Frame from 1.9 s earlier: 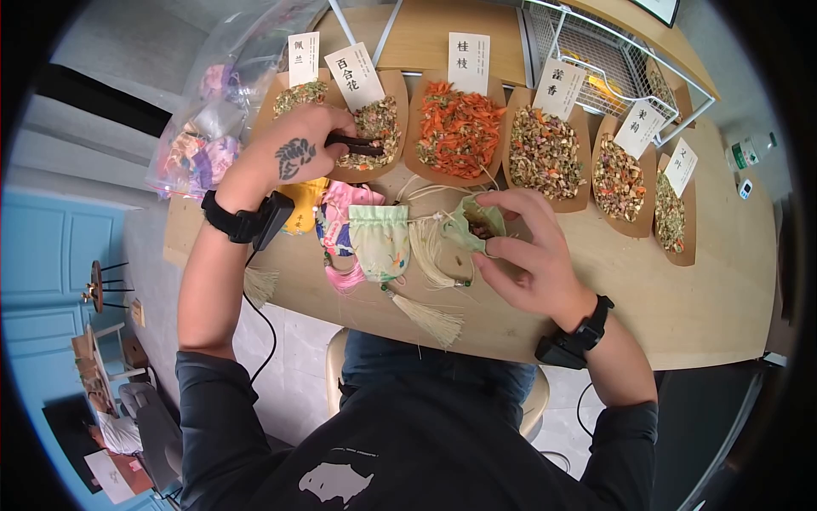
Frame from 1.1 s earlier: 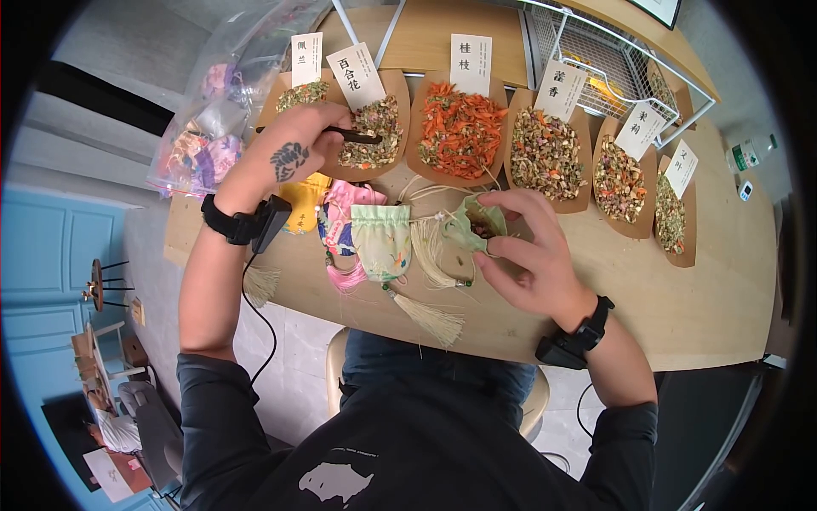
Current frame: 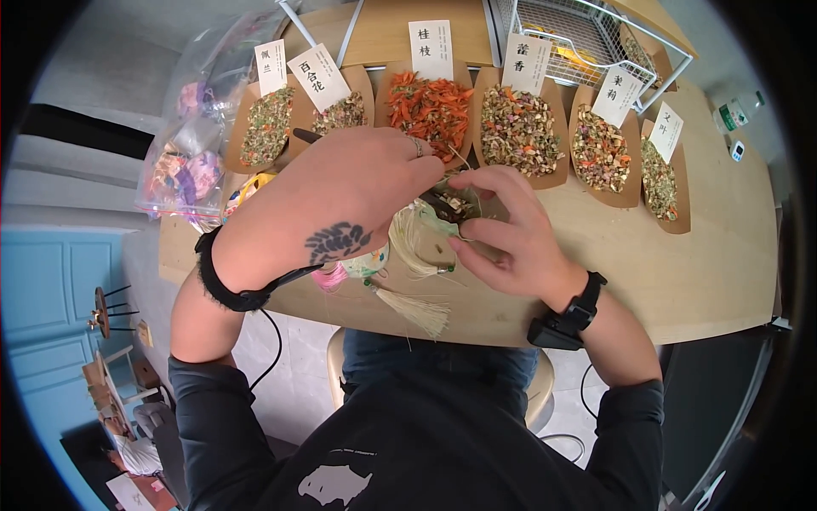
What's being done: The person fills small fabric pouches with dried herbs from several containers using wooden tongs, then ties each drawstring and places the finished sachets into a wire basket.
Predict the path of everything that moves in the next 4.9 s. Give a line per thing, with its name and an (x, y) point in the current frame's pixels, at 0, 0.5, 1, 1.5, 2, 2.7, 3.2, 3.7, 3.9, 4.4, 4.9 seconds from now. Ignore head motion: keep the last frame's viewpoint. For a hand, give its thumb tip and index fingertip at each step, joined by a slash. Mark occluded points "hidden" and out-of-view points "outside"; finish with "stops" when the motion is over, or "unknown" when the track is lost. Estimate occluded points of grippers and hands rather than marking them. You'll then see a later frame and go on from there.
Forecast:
dark wooden tongs: (428, 195) (383, 158) (318, 128) (311, 145) stops
light green tasseled pouch: (447, 211) (450, 210) (458, 205) (439, 206) (445, 218) (433, 208) (428, 223) (442, 220) (452, 219) (454, 209) (456, 211)
left hand: (382, 199)/(423, 178) (344, 166)/(366, 136) (306, 135)/(308, 121) (414, 218)/(444, 182) (432, 217)/(439, 209) (432, 202)/(438, 194) (430, 214)/(434, 207) (432, 223)/(440, 215) (431, 224)/(441, 216) (424, 204)/(439, 192) (430, 202)/(450, 176)
right hand: (457, 242)/(470, 236) (458, 241)/(473, 236) (472, 229)/(489, 224) (464, 231)/(475, 219) (450, 265)/(439, 252) (451, 255)/(436, 243) (490, 208)/(480, 198) (501, 205)/(499, 194) (508, 223)/(509, 203) (491, 227)/(499, 184) (508, 222)/(494, 194)

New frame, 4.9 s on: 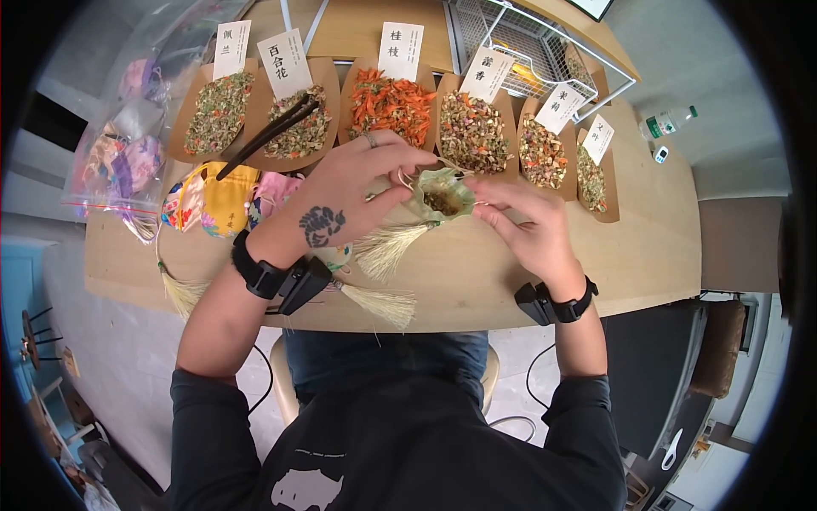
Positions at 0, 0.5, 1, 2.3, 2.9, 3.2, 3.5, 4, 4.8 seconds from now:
light green tasseled pouch: (442, 199) (459, 206) (445, 230) (534, 49) (548, 64) (544, 65) (540, 71) stops
light green tasseled pouch: (337, 257) (337, 257) (337, 257) (337, 257) (337, 257) (337, 257) (337, 257) (317, 232) (435, 219)
left hand: (406, 193)/(429, 168) (401, 195)/(402, 186) (412, 191)/(433, 178) (400, 188)/(426, 175) (413, 191)/(429, 186) (412, 192)/(427, 187) (408, 181)/(425, 178) (260, 86)/(313, 80) (401, 233)/(430, 220)
right hand: (477, 212)/(468, 186) (531, 217)/(523, 190) (467, 227)/(470, 198) (535, 52)/(533, 42) (542, 70)/(542, 57) (540, 73)/(535, 59) (555, 77)/(548, 61) (350, 225)/(341, 207) (462, 239)/(450, 232)

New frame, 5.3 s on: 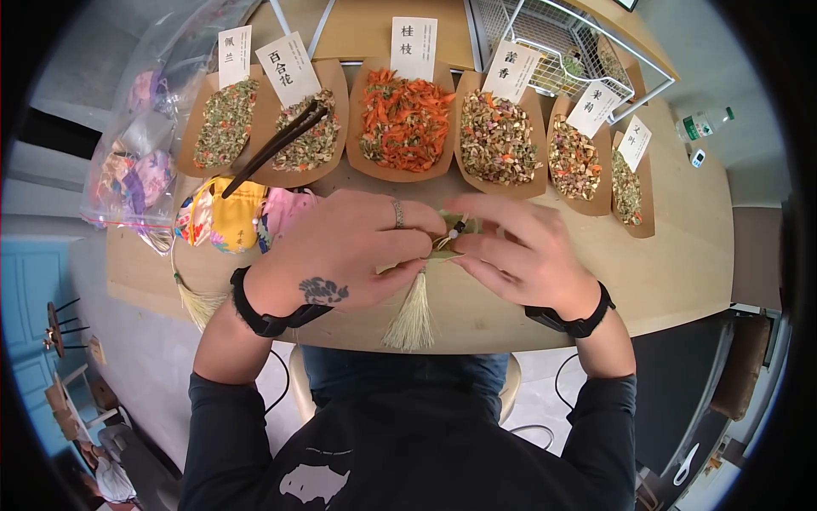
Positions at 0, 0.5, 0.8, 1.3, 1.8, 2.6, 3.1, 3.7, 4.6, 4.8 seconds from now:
dark wooden tongs: (274, 146) (274, 146) (274, 146) (274, 146) (282, 135) (347, 114) (353, 102) (432, 195) (369, 93) (378, 102)
light green tasseled pouch: (449, 235) (453, 229) (450, 235) (457, 230) (454, 225) (455, 227) (462, 222) stops
left hand: (413, 259)/(416, 251) (411, 252)/(420, 248) (415, 259)/(427, 253) (390, 210)/(408, 200) (279, 140)/(270, 121) (336, 112)/(320, 111) (349, 99)/(338, 98) (422, 198)/(417, 183) (359, 88)/(344, 92) (371, 98)/(354, 98)
right hand: (466, 253)/(468, 244) (486, 302)/(479, 293) (473, 256)/(462, 240) (476, 258)/(464, 257) (477, 256)/(467, 250) (474, 257)/(470, 248) (481, 256)/(474, 244) stops

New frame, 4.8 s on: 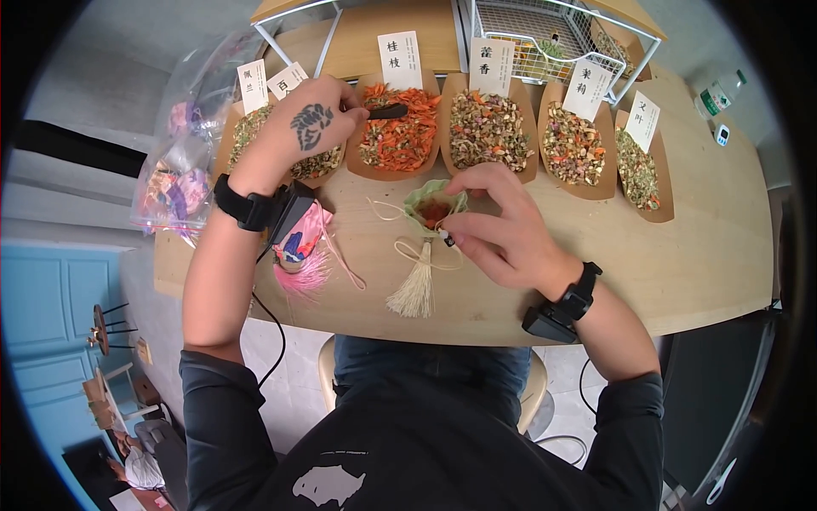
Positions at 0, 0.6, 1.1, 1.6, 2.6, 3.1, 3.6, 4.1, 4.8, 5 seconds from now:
dark wooden tongs: (368, 114) (372, 119) (334, 117) (388, 195) (351, 153) (365, 154) (368, 156) (353, 145) (352, 160) (385, 198)
left hand: (359, 111)/(347, 113) (359, 119)/(352, 117) (326, 119)/(320, 118) (371, 193)/(365, 183) (347, 158)/(343, 140) (357, 159)/(357, 144) (364, 162)/(360, 146) (349, 146)/(345, 138) (340, 166)/(331, 157) (371, 201)/(368, 186)

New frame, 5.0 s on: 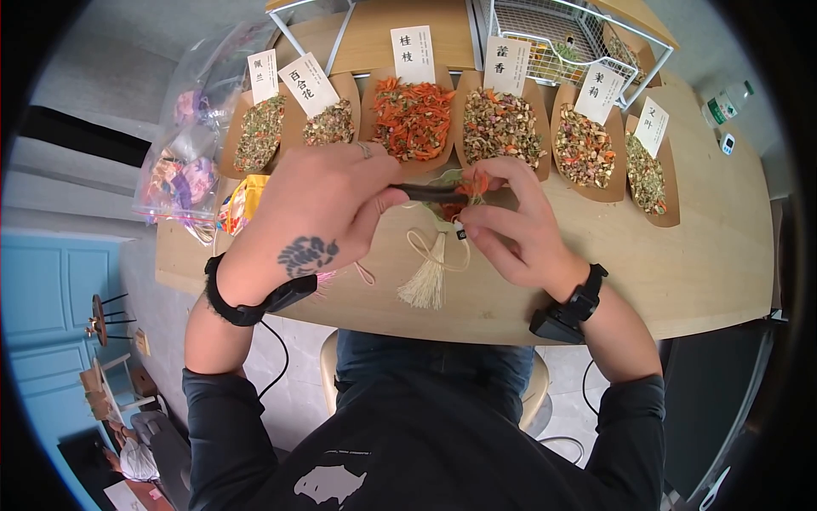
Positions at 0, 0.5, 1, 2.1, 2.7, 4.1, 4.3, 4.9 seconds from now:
dark wooden tongs: (402, 192) (423, 195) (302, 148) (392, 132) stops
light green tasseled pouch: (451, 203) (450, 201) (452, 201) (455, 205) (455, 196) (601, 107) (619, 40) (596, 45)
left hand: (387, 194)/(385, 179) (393, 200)/(391, 185) (303, 161)/(297, 145) (412, 173)/(408, 145) (410, 196)/(408, 190) (365, 203)/(416, 204) (370, 206)/(419, 212) (396, 222)/(433, 226)
right hand: (473, 227)/(464, 217) (474, 230)/(464, 220) (478, 227)/(469, 218) (482, 225)/(475, 217) (489, 203)/(486, 176) (620, 114)/(615, 79) (639, 68)/(635, 38) (597, 34)/(604, 34)

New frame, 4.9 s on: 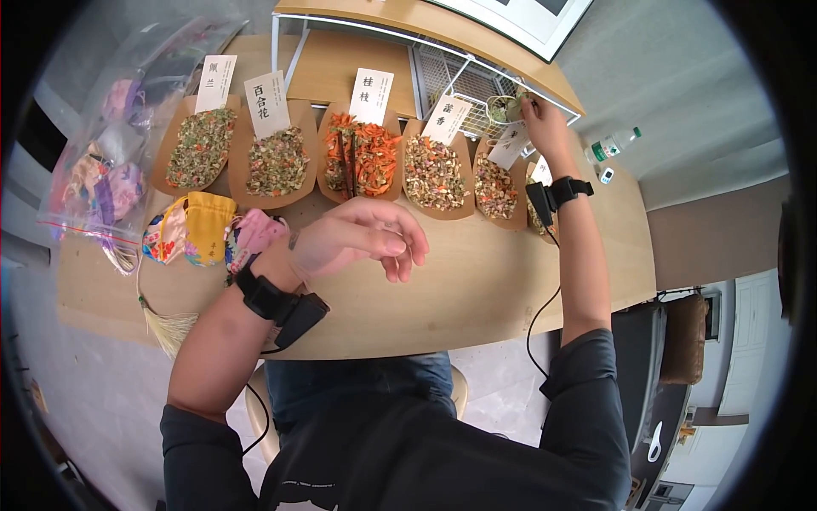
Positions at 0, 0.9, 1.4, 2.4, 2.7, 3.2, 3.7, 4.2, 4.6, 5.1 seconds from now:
dark wooden tongs: (349, 169) (349, 169) (349, 169) (349, 169) (349, 169) (349, 169) (349, 169) (349, 169) (349, 169) (352, 187)
light green tasseled pouch: (514, 107) (517, 115) (511, 115) (495, 117) stops
pink patterned pouch: (254, 236) (254, 236) (254, 236) (252, 252) (335, 220) (461, 246) (444, 236) (449, 249) (440, 266) (438, 257)
right hand: (521, 101)/(524, 100) (524, 136)/(516, 126) (510, 115)/(517, 108) (289, 246)/(278, 240) (407, 228)/(389, 226) (505, 244)/(501, 237) (486, 246)/(486, 242) (480, 269)/(477, 254) (455, 277)/(451, 265) (461, 272)/(461, 266)

